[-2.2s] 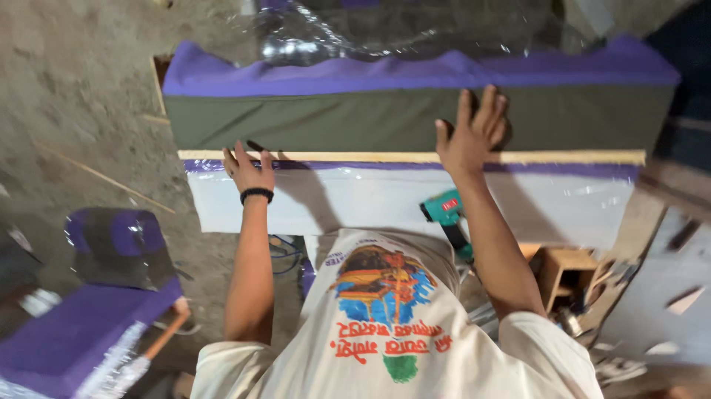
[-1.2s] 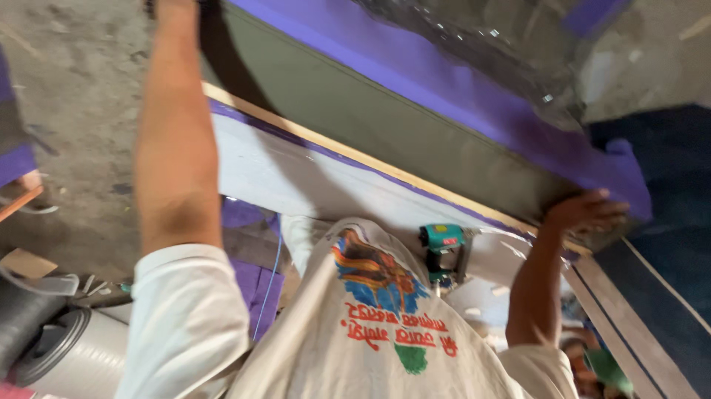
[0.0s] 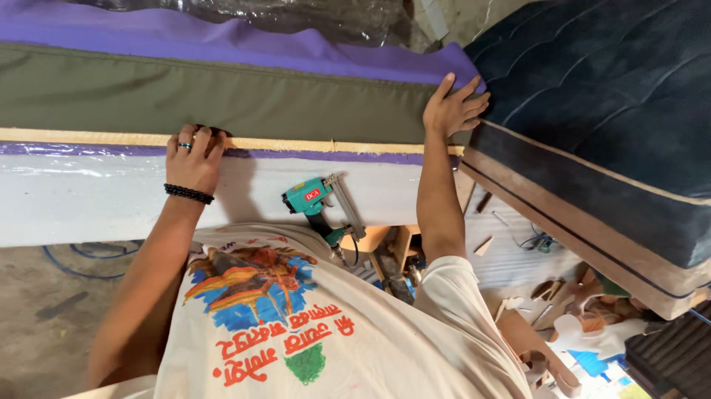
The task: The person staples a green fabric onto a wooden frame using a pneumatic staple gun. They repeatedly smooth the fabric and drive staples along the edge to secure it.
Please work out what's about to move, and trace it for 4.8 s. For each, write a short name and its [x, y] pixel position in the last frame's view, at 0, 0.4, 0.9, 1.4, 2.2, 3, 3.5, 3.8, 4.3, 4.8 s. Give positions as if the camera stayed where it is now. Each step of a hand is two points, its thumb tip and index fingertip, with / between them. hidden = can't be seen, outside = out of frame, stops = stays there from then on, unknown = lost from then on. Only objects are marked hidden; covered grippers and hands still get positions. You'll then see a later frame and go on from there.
left hand: [219, 145]/[220, 133] [235, 148]/[240, 133] [262, 137]/[262, 131] [242, 132]/[247, 125] [196, 152]/[199, 137] [312, 140]/[315, 125] [337, 137]/[340, 125] [328, 144]/[334, 136] [336, 151]/[340, 141] [249, 166]/[248, 145]
right hand: [451, 78]/[481, 80] [442, 81]/[476, 79] [362, 80]/[340, 92] [316, 55]/[290, 83] [300, 65]/[291, 81] [455, 79]/[419, 94] [510, 74]/[467, 71] [467, 75]/[473, 61] [427, 69]/[448, 48] [393, 68]/[419, 40]

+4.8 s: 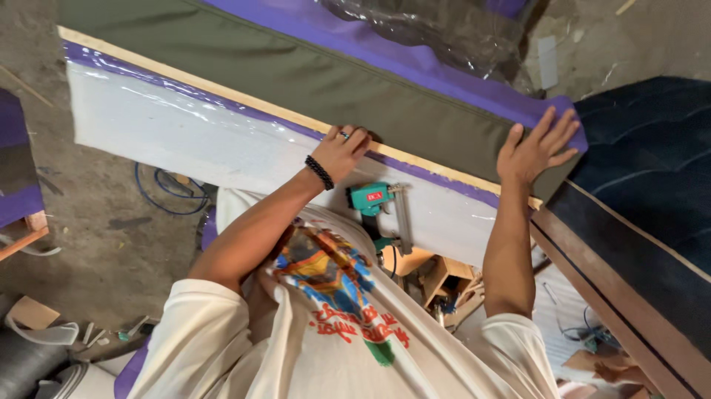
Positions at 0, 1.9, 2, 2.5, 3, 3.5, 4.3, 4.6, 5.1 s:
teal pneumatic staple gun: [372, 203] [372, 203] [372, 203] [372, 203] [368, 201] [350, 168] [358, 153] [360, 149] [362, 146]
left hand: [358, 154]/[366, 136] [197, 37]/[191, 26] [266, 111]/[263, 104] [299, 129]/[300, 129] [301, 128]/[304, 126] [302, 127]/[304, 122] [297, 120]/[297, 118] [296, 121]/[296, 119] [272, 123]/[266, 133]
right hand: [518, 123]/[551, 108] [319, 123]/[341, 93] [313, 115]/[334, 86] [342, 151]/[367, 137] [351, 214]/[378, 201] [336, 185]/[347, 189] [343, 170]/[355, 169] [345, 170]/[354, 170] [350, 168]/[361, 167]

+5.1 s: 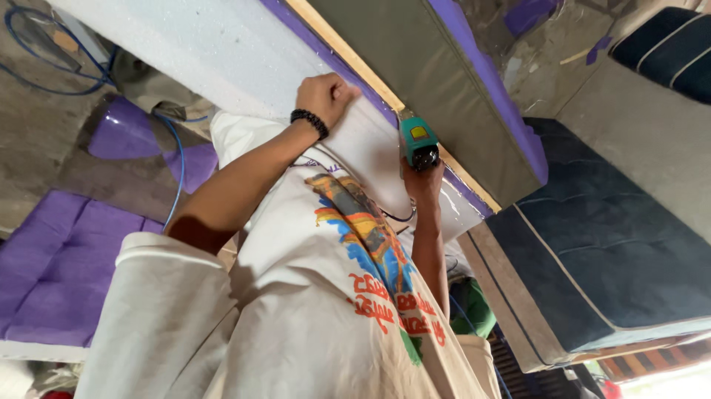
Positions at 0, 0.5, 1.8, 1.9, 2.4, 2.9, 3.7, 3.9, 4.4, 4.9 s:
teal pneumatic staple gun: [419, 140] [420, 144] [407, 136] [406, 136] [403, 137] [434, 127] [411, 120] [411, 118] [392, 111] [393, 101]
left hand: [358, 93]/[344, 100] [382, 86]/[366, 109] [386, 92]/[374, 104] [386, 94]/[376, 105] [387, 92]/[370, 109] [436, 195]/[439, 174] [436, 158]/[442, 147] [420, 161]/[430, 149] [423, 152]/[424, 146] [417, 140]/[419, 131]
right hand: [405, 161]/[414, 162] [407, 161]/[423, 159] [392, 163]/[397, 162] [387, 162]/[394, 160] [377, 163]/[392, 164] [410, 174]/[398, 157] [369, 162]/[376, 155] [367, 159]/[370, 153] [346, 159]/[348, 159] [349, 152]/[352, 149]

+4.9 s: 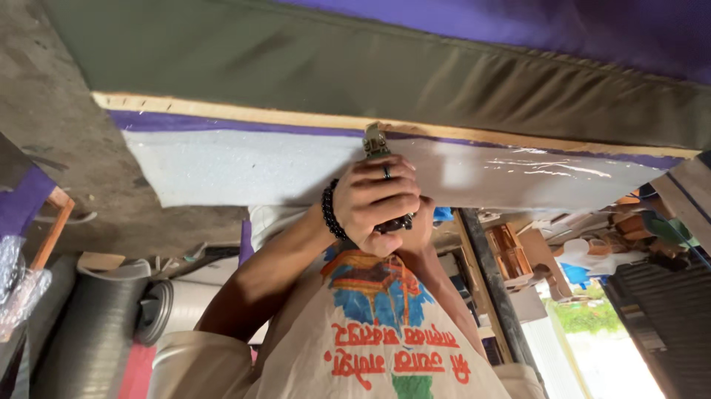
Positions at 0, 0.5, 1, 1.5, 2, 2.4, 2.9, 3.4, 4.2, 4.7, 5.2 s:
teal pneumatic staple gun: [379, 155] [365, 150] [368, 143] [359, 142] [344, 151] [335, 147] [324, 137] [317, 145] [412, 193] [523, 220] [588, 198]
left hand: [401, 224]/[412, 195] [381, 216]/[389, 192] [382, 207]/[391, 187] [369, 220]/[378, 196] [352, 217]/[359, 189] [341, 216]/[358, 185] [330, 212]/[344, 183] [309, 227]/[319, 191] [335, 133]/[323, 108] [530, 138]/[549, 116] [619, 132]/[642, 116]
right hand: [380, 193]/[385, 184] [379, 186]/[375, 178] [376, 189]/[378, 176] [372, 192]/[376, 177] [361, 210]/[360, 188] [359, 202]/[353, 187] [342, 200]/[338, 177] [332, 199]/[336, 179] [415, 226]/[426, 187] [527, 255]/[545, 219] [592, 231]/[611, 204]

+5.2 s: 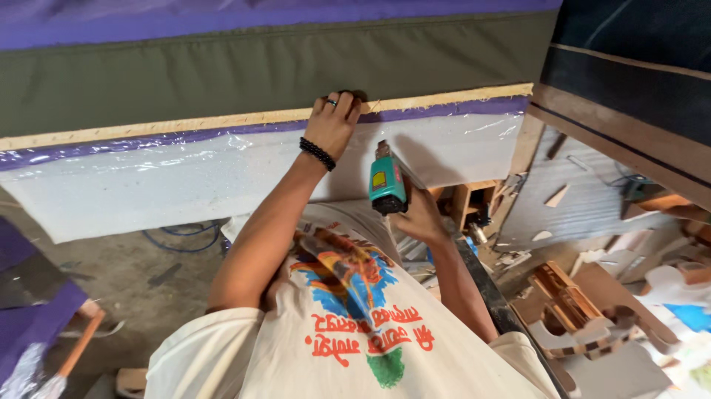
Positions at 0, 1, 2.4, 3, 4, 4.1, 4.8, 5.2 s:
teal pneumatic staple gun: [388, 182] [426, 131] stops
left hand: [348, 119]/[354, 101] [316, 99]/[331, 67] [273, 124]/[280, 127] [272, 115]/[279, 120] [252, 109]/[260, 116] [254, 109]/[260, 114] [260, 113]/[261, 116] [336, 109]/[331, 81]
right hand: [387, 207]/[390, 178] [356, 126]/[350, 111] [295, 49]/[290, 73] [263, 65]/[276, 82] [299, 106]/[289, 94] [297, 107]/[286, 95] [389, 73]/[392, 64] [474, 35]/outside

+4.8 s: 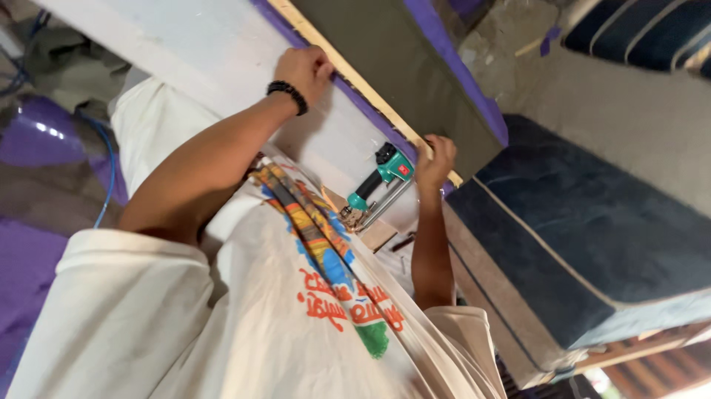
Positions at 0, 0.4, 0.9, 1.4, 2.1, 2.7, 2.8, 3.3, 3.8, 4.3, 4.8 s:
teal pneumatic staple gun: [389, 170] [389, 170] [389, 170] [389, 170] [389, 170] [383, 187] [384, 203] [380, 195] [382, 200] [388, 210] [385, 214]
left hand: [327, 62]/[325, 64] [381, 124]/[400, 108] [394, 154]/[410, 151] [409, 169]/[422, 164] [419, 163]/[427, 159] [418, 159]/[425, 155] [414, 158]/[423, 153] [417, 154]/[425, 152] [418, 150]/[422, 150] [422, 144]/[426, 146] [422, 144]/[426, 146]
right hand: [422, 138]/[430, 137] [462, 164]/[484, 156] [495, 178]/[507, 171] [484, 180]/[498, 179] [478, 178]/[478, 182] [381, 202]/[397, 204] [386, 208]/[392, 207] [384, 203]/[389, 207] [384, 211]/[387, 215] [392, 215]/[394, 218] [386, 222]/[391, 224]

